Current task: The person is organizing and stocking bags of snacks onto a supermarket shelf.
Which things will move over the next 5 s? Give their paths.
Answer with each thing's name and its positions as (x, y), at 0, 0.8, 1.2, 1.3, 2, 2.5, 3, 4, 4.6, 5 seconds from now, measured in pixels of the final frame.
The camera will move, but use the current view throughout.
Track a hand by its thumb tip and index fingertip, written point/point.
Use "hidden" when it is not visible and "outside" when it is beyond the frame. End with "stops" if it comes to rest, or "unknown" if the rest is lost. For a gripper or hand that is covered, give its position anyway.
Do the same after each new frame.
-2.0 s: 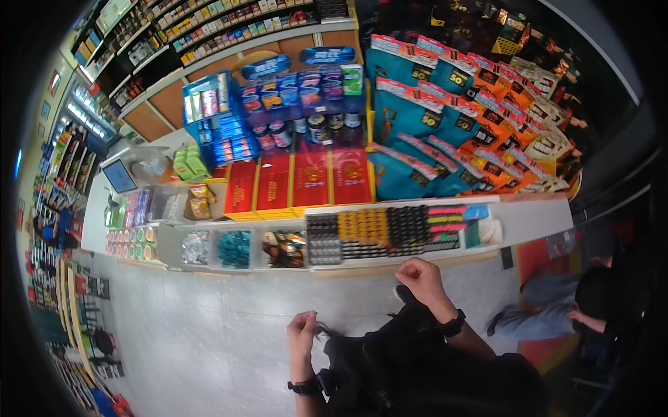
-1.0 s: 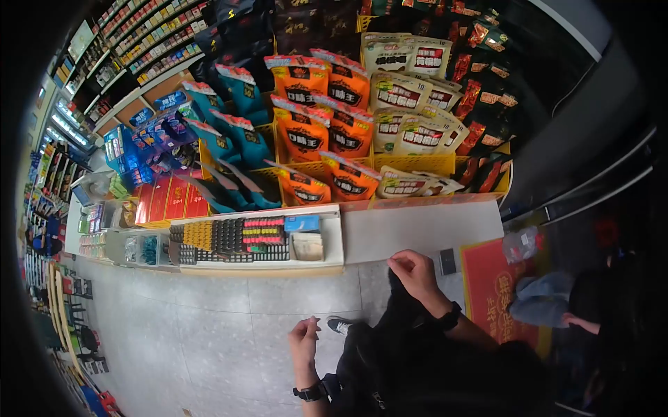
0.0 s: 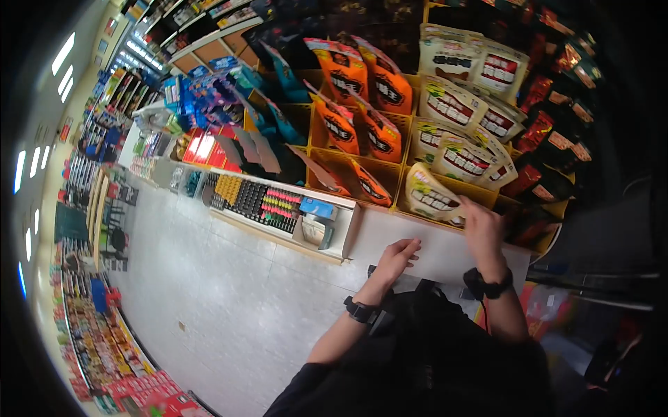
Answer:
cream snack bag with red label: (431, 196) (371, 229) stops
cream snack bag with bear picture: (451, 204) (378, 225) (390, 223) stops
bunch of cream snack bags: (464, 158) (464, 158) (464, 158) (464, 158) (462, 149) (459, 257) (436, 245) (452, 251) stops
cream snack bags with red labels: (450, 105) (450, 105) (450, 105) (450, 105) (450, 105) (450, 105) (450, 105) (449, 105) (467, 88) (473, 86)
left hand: (415, 239)/(418, 242) (366, 232)/(383, 242) (363, 226)/(373, 235) (360, 230)/(370, 238) (365, 251)/(374, 256) (414, 285)/(416, 279) (429, 248)/(437, 259) (430, 252)/(438, 265) (422, 249)/(438, 262) (422, 248)/(436, 263)
right hand: (466, 204)/(464, 196) (391, 232)/(382, 221) (412, 207)/(417, 188) (446, 165)/(458, 145) (481, 130)/(484, 127) (498, 244)/(494, 236) (459, 251)/(455, 240) (469, 99)/(471, 85) (501, 79)/(501, 71) (509, 76)/(509, 68)

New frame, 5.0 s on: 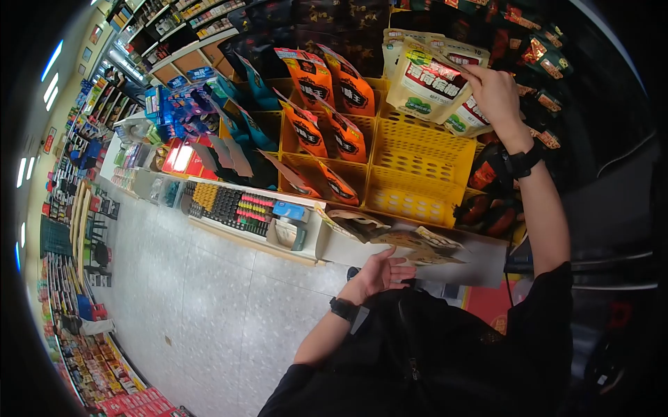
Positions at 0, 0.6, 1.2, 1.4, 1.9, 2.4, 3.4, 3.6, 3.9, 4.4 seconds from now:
cream snack bags with red labels: (430, 83) (425, 82) (415, 94) (406, 89) (418, 103) (440, 92) (332, 252) (333, 249) (336, 251) (342, 253)
cream snack bag with red label: (470, 115) (478, 125) (455, 114) (448, 116) (460, 121) (450, 117) stops
left hand: (393, 244)/(409, 258) (375, 249)/(393, 262) (369, 254)/(380, 270) (373, 252)/(383, 268) (390, 178)/(379, 183) (422, 122)/(372, 79) (339, 265)/(321, 245) (345, 260)/(327, 243) stops
right hand: (465, 70)/(465, 63) (481, 74)/(480, 63) (447, 74)/(442, 67) (438, 77)/(434, 69) (447, 83)/(444, 77) (489, 84)/(480, 72) (343, 268)/(331, 258) (355, 255)/(341, 244) (356, 263)/(344, 249) (383, 250)/(374, 241)

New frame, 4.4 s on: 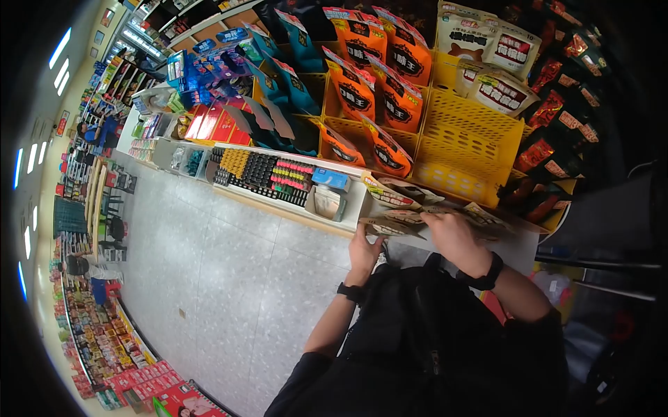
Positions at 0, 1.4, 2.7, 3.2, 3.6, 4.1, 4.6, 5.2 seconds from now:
cream snack bags with red labels: (395, 225) (377, 252) (389, 224) (407, 223) stops
cream snack bag with red label: (500, 94) (500, 94) (500, 94) (499, 94) (500, 94) (579, 190) (544, 249) (543, 248)
left hand: (384, 234)/(366, 217) (365, 238)/(383, 236) (363, 232)/(370, 240) (358, 180)/(372, 181) (455, 110)/(460, 116) (577, 190)/(551, 159) (552, 248)/(530, 226) (546, 256)/(539, 239)
right hand: (436, 224)/(426, 215) (457, 245)/(455, 225) (409, 244)/(408, 229) (527, 95)/(533, 83) (529, 88)/(529, 85) (627, 208)/(629, 197) (572, 260)/(574, 252) (558, 260)/(566, 250)

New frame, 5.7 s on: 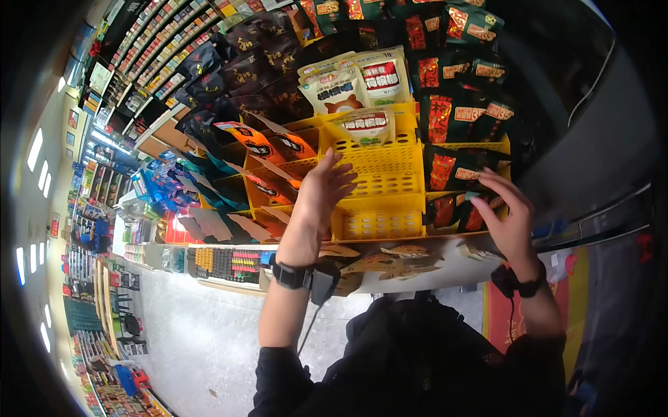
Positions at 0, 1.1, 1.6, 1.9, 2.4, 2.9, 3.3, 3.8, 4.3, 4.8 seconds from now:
cream snack bag with red label: (479, 252) (479, 252) (479, 252) (479, 252) (479, 252) (479, 252) (479, 252) (487, 261) (500, 222) (368, 100)
cream snack bag with red label: (364, 127) (365, 110) (503, 269) (480, 284) (475, 274) (468, 279) stops
left hand: (333, 149)/(347, 154) (298, 93)/(322, 99) (405, 267)/(456, 231) (457, 272)/(459, 261) (453, 272)/(442, 264) (421, 286)/(421, 284) (435, 285)/(428, 288) (472, 244)/(471, 241) (462, 199)/(467, 192) (332, 84)/(330, 84)
right hand: (484, 202)/(492, 182) (387, 103)/(387, 101) (564, 263)/(563, 251) (515, 295)/(514, 287) (489, 284)/(491, 274) (484, 294)/(492, 281) (511, 287)/(517, 276) (507, 261)/(507, 253) (544, 232)/(547, 225) (398, 90)/(397, 85)

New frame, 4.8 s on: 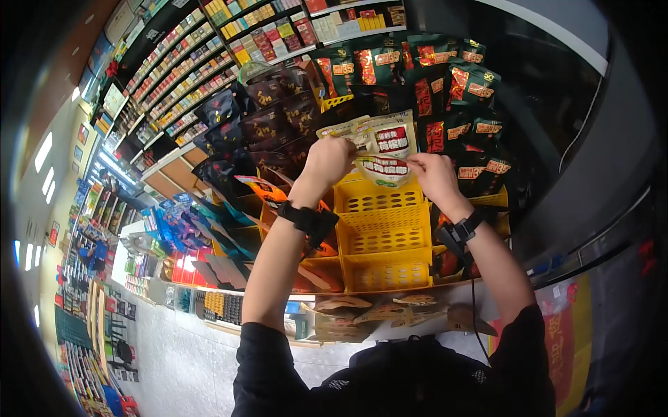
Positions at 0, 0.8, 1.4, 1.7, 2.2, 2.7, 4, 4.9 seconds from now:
cream snack bag with red label: (386, 170) (406, 191) (406, 191) (406, 191) (406, 191) (406, 191) (397, 184) (397, 182)
cream snack bag with red label: (469, 319) (469, 319) (478, 323) (478, 326) (479, 326) (423, 240) (362, 196) (362, 196)
left hand: (354, 153)/(351, 152) (358, 172)/(363, 169) (457, 337)/(464, 318) (450, 327)/(456, 320) (458, 325)/(461, 319) (383, 212)/(385, 205) (348, 174)/(357, 166) (349, 164)/(352, 162)
right hand: (412, 160)/(410, 155) (433, 190)/(432, 177) (501, 337)/(508, 315) (486, 331)/(488, 321) (499, 327)/(499, 321) (464, 238)/(470, 238) (410, 176)/(413, 166) (414, 191)/(417, 181)

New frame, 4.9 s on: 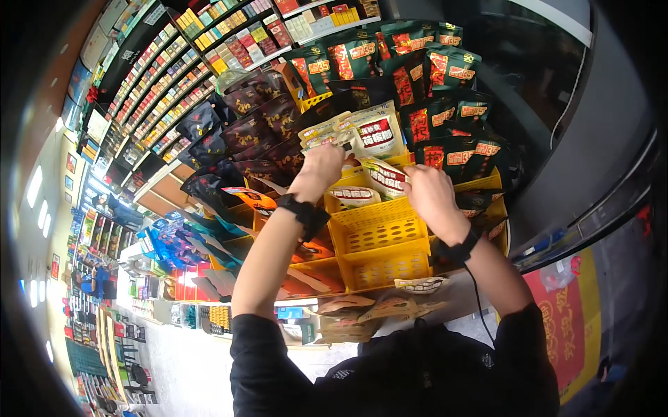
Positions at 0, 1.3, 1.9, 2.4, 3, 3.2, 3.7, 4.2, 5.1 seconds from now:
cream snack bag with bear picture: (348, 301) (348, 301) (348, 301) (348, 301) (348, 301) (348, 301) (340, 305) (335, 303) (352, 258)
cream snack bag with red label: (421, 285) (421, 285) (423, 288) (393, 231) (395, 227) (394, 229) (390, 222) stops
left hand: (335, 163)/(337, 160) (331, 210)/(319, 201) (397, 283)/(396, 279) (357, 224)/(357, 218) (366, 216)/(364, 213) (360, 218)/(360, 211) (323, 315)/(325, 304) (324, 317)/(317, 305) (307, 266)/(312, 255)
right hand: (403, 184)/(405, 173) (437, 234)/(438, 223) (445, 281)/(445, 273) (430, 218)/(430, 212) (417, 212)/(416, 209) (421, 219)/(420, 210) (360, 309)/(359, 299) (360, 300)/(362, 300) (372, 243)/(366, 238)

